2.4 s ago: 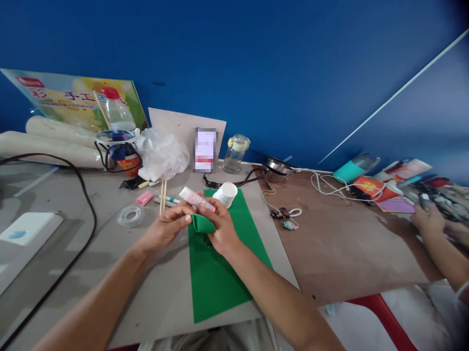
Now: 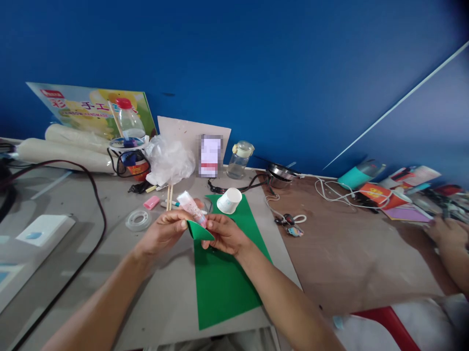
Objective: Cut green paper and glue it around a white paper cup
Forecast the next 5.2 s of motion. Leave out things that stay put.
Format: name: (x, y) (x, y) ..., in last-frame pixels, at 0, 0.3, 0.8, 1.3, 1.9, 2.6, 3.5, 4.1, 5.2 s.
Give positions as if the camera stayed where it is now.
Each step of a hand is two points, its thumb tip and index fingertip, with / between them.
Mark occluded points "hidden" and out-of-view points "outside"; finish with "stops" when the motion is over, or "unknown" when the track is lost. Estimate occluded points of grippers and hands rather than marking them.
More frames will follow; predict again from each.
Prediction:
green paper circle: (200, 232) (202, 229) (199, 229) (200, 231) (197, 228) (200, 228) (202, 221) (198, 221) (200, 228)
pink and white glue stick: (192, 208) (193, 206) (191, 206) (193, 208) (191, 206) (192, 207) (204, 204) (221, 211) (226, 209)
left hand: (188, 224)/(193, 226) (190, 222)/(196, 225) (188, 222)/(194, 225) (188, 225)/(192, 228) (186, 222)/(191, 223) (190, 223)/(194, 224) (192, 214)/(193, 216) (198, 213)/(199, 216) (199, 217)/(202, 215)
right hand: (209, 223)/(200, 226) (198, 224)/(202, 220) (201, 224)/(194, 222) (204, 223)/(197, 223) (205, 219)/(197, 223) (207, 209)/(197, 223) (220, 203)/(217, 209) (235, 200)/(228, 207) (241, 198)/(234, 206)

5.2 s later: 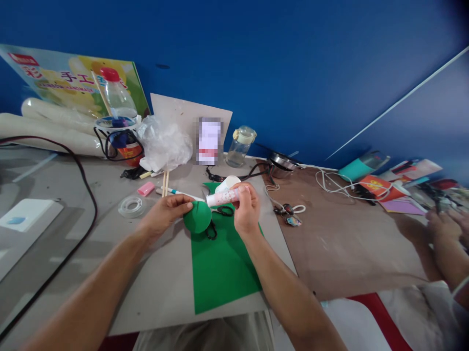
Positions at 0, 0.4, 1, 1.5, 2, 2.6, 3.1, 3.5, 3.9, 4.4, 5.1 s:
pink and white glue stick: (225, 197) (217, 204) (210, 209) (212, 204) (213, 201) (216, 199) (214, 201) (211, 206) (217, 202) stops
right hand: (241, 186)/(233, 194) (223, 199)/(220, 203) (212, 208)/(213, 205) (217, 202)/(215, 202) (221, 197)/(217, 198) (224, 193)/(220, 195) (223, 195)/(218, 197) (218, 199)/(215, 200) (225, 195)/(220, 197) (223, 195)/(219, 197) (221, 195)/(218, 197)

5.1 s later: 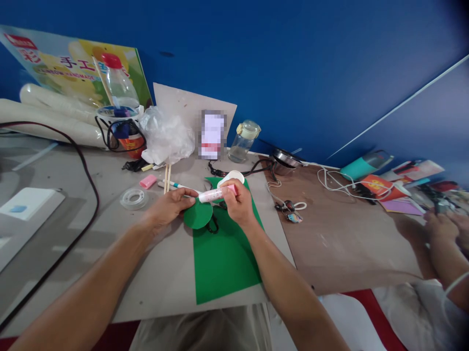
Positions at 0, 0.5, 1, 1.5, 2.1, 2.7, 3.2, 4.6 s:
right hand: (224, 189)/(221, 191) (226, 186)/(222, 190) (226, 186)/(221, 191) (232, 183)/(228, 193) (213, 198)/(219, 203) (218, 197)/(222, 200) (219, 195)/(223, 198) (230, 188)/(226, 192)

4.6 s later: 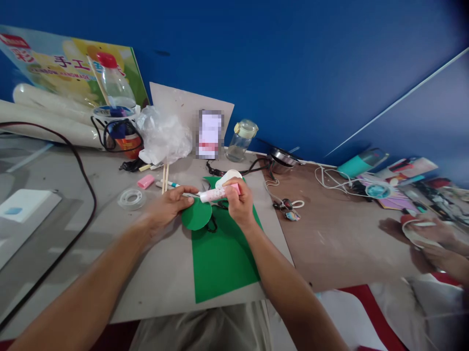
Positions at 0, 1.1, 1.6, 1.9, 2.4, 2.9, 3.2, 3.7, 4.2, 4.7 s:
right hand: (228, 187)/(224, 191) (226, 189)/(221, 191) (220, 191)/(217, 190) (226, 187)/(221, 185) (228, 183)/(223, 183) (223, 192)/(227, 187) (211, 202)/(215, 195) (210, 200)/(209, 194) stops

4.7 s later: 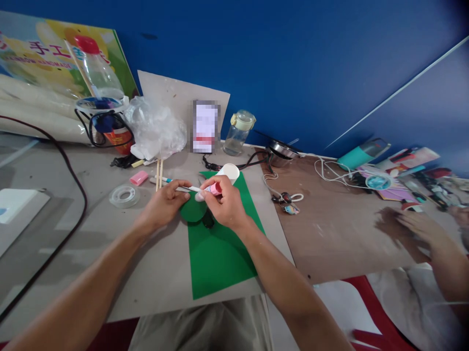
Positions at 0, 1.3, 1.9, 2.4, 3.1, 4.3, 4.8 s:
green paper circle: (193, 208) (182, 194) (172, 185) (172, 184) (173, 185) (193, 196) (197, 191)
pink and white glue stick: (209, 192) (215, 183) (198, 194) (193, 202) (195, 230) (197, 226) (197, 226)
left hand: (194, 196)/(193, 187) (177, 179)/(178, 176) (166, 172)/(162, 174) (164, 173)/(162, 174) (166, 174)/(164, 175) (187, 186)/(183, 189) (191, 190)/(190, 188)
right hand: (204, 193)/(204, 188) (219, 179)/(222, 177) (198, 198)/(202, 191) (200, 202)/(200, 196) (190, 205)/(196, 216) (203, 190)/(204, 198) (207, 185)/(207, 191)

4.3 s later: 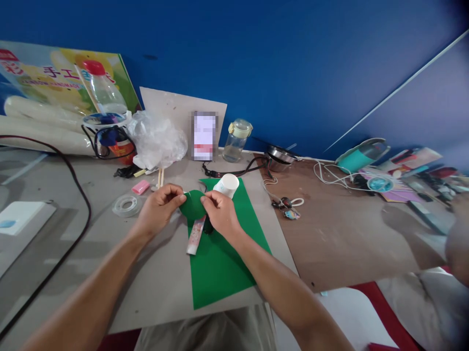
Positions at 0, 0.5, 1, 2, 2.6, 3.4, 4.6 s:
left hand: (187, 195)/(183, 197) (191, 199)/(190, 196) (192, 202)/(194, 200) (191, 203)/(194, 197) (193, 207)/(197, 200) (187, 203)/(178, 204) (194, 206)/(183, 215)
right hand: (202, 197)/(204, 206) (206, 193)/(206, 199) (201, 199)/(205, 200) (204, 198)/(204, 201) (200, 204)/(196, 206) (200, 198)/(197, 194) (195, 207)/(201, 201)

